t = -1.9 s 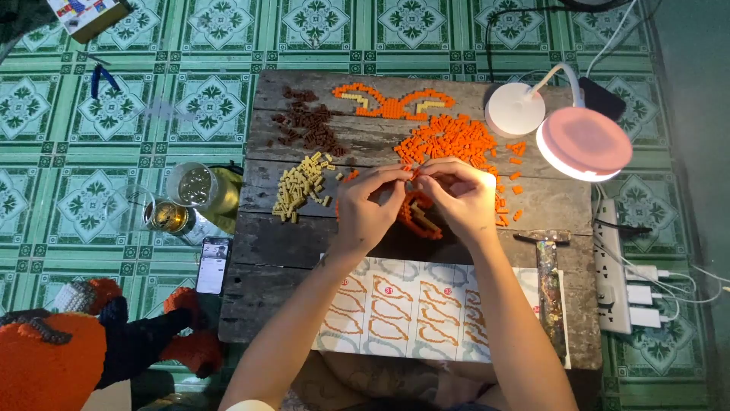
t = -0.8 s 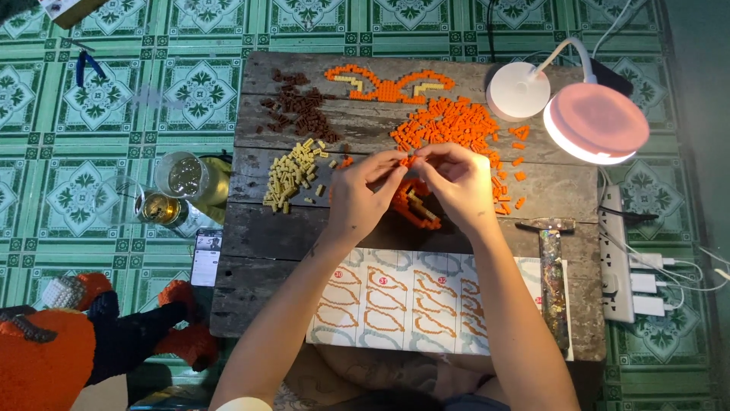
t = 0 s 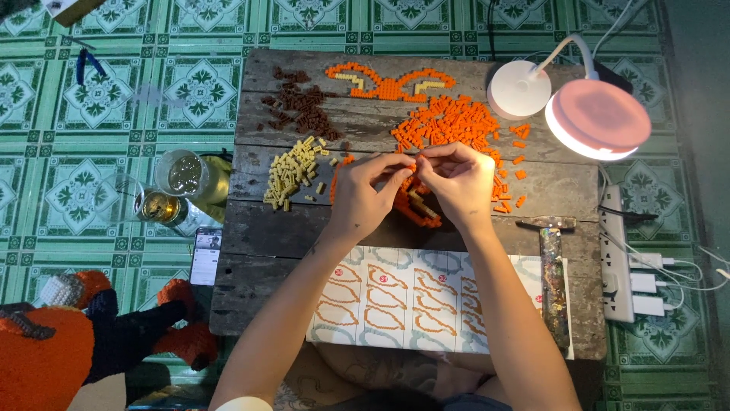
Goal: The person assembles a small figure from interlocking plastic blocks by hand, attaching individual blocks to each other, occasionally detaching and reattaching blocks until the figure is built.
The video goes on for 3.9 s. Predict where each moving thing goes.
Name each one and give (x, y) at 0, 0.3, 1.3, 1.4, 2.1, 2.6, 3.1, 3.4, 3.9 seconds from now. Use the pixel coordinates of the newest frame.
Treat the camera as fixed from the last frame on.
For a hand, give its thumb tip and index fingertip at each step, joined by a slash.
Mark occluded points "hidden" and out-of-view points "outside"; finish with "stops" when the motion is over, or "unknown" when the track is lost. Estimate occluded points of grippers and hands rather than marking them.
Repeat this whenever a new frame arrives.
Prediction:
orange ear-shaped block assembly with yellow center: (339, 177) (339, 177) (339, 177) (339, 177) (339, 177) (339, 177) (346, 198) (350, 209) (356, 200)
left hand: (408, 164)/(413, 157) (400, 163)/(414, 153) (401, 165)/(408, 163) (401, 163)/(408, 161) (404, 169)/(410, 163) (406, 177)/(395, 172) (380, 168)/(384, 161) (344, 175)/(360, 160) (364, 215)/(350, 166)
right hand: (416, 159)/(423, 152) (429, 152)/(432, 141) (416, 164)/(417, 157) (415, 164)/(417, 158) (431, 149)/(429, 144) (412, 188)/(404, 173) (452, 157)/(447, 146) (395, 221)/(396, 180) (403, 216)/(399, 177)

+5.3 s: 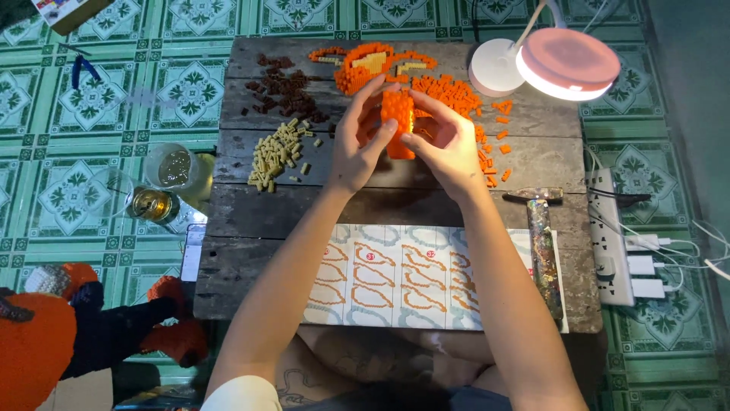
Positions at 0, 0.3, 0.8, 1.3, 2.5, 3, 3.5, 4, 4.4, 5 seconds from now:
orange and yellow curved block assembly: (398, 123) (402, 117) (398, 122) (407, 116) (402, 107) (402, 125) (396, 138) (396, 133) (395, 132) (389, 110)
left hand: (398, 120)/(388, 77) (401, 123)/(398, 86) (380, 102)/(393, 105) (381, 101)/(395, 97) (404, 126)/(402, 90) (395, 125)/(399, 83) (403, 129)/(418, 104) (386, 110)/(411, 104) (384, 109)/(407, 104) (417, 135)/(384, 72)
right hand: (397, 138)/(412, 91) (383, 141)/(409, 87) (384, 137)/(392, 94) (388, 134)/(411, 86) (407, 129)/(432, 85) (419, 115)/(424, 99) (415, 123)/(414, 118) (414, 122)/(411, 117) (422, 118)/(417, 112) (404, 135)/(403, 125)

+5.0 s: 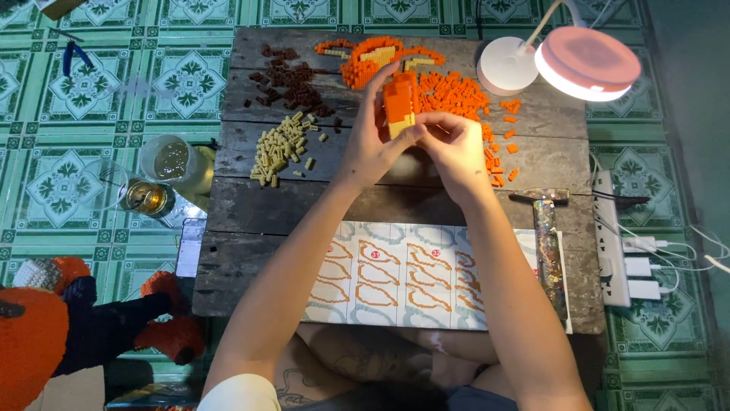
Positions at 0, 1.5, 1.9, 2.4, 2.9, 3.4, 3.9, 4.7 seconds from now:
orange and yellow curved block assembly: (400, 106) (415, 193) stops
thin curved strip of orange blocks: hidden (412, 103) (402, 109) (394, 119) (393, 112) (369, 185) stops
small piece of yellow blocks: hidden (419, 114) (412, 119) (416, 110) (420, 102) (402, 91) (412, 119) (411, 121)
left hand: (429, 132)/(397, 67) (402, 111)/(408, 87) (399, 115)/(399, 86) (401, 124)/(399, 106) (374, 89)/(395, 93) (389, 105)/(387, 85) (409, 129)/(404, 105) (398, 123)/(408, 112)
right hand: (413, 132)/(413, 122) (426, 114)/(427, 101) (429, 118)/(432, 102) (423, 121)/(423, 108) (443, 113)/(440, 103) (421, 111)/(427, 94) (417, 119)/(418, 114) (421, 126)/(419, 116)

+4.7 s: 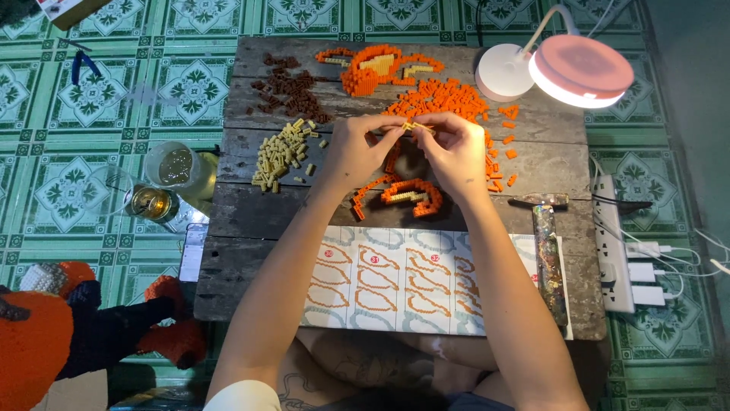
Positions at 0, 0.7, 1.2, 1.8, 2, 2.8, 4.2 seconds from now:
left hand: (396, 128)/(405, 117) (399, 125)/(404, 120) (400, 126)/(401, 122) (397, 124)/(409, 116) (395, 125)/(405, 120) (397, 127)/(406, 121) (325, 146)/(325, 143)
right hand: (418, 130)/(417, 121) (415, 128)/(413, 121) (419, 126)/(419, 120) (415, 127)/(414, 117) (416, 130)/(419, 110) (418, 130)/(418, 121) (402, 148)/(405, 140)

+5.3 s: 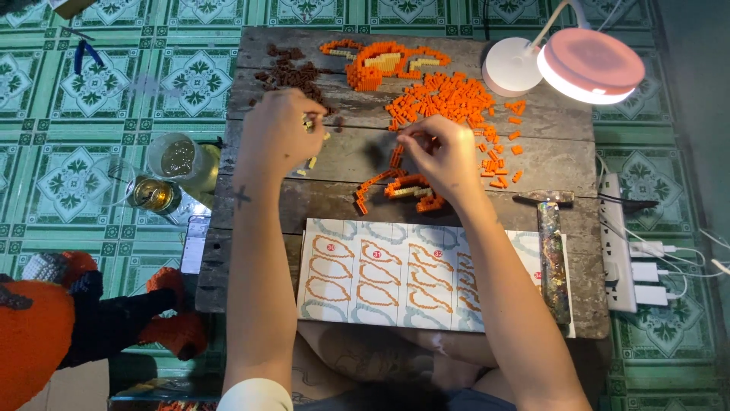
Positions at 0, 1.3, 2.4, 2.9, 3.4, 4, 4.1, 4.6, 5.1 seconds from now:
short strip of orange blocks: (397, 155) (397, 155) (402, 139) (408, 128) (407, 123) stops
left hand: (317, 117)/(321, 118) (317, 110)/(323, 110) (389, 142)/(396, 139) (392, 127)/(403, 117) (401, 129)/(407, 113) (404, 131)/(404, 109) (403, 128)/(404, 108) (400, 125)/(405, 117) (402, 122)/(408, 112)
right hand: (401, 138)/(403, 136) (401, 144)/(398, 142) (411, 136)/(403, 131) (414, 136)/(419, 124) (415, 126)/(412, 118) (422, 124)/(417, 116) (421, 127)/(416, 120) (416, 131)/(419, 126) (416, 129)/(415, 120)

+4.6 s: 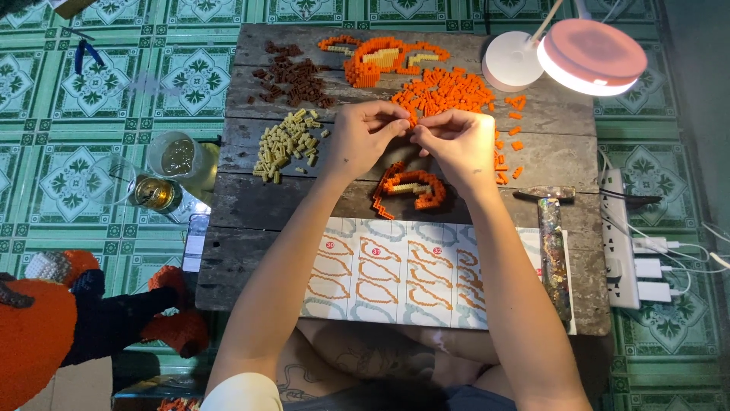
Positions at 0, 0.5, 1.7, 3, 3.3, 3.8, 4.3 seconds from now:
right hand: (418, 129)/(421, 124) (418, 126)/(417, 117) (416, 131)/(414, 121) (423, 124)/(421, 117) (420, 119)/(419, 115) (418, 126)/(416, 125) (436, 136)/(429, 126)

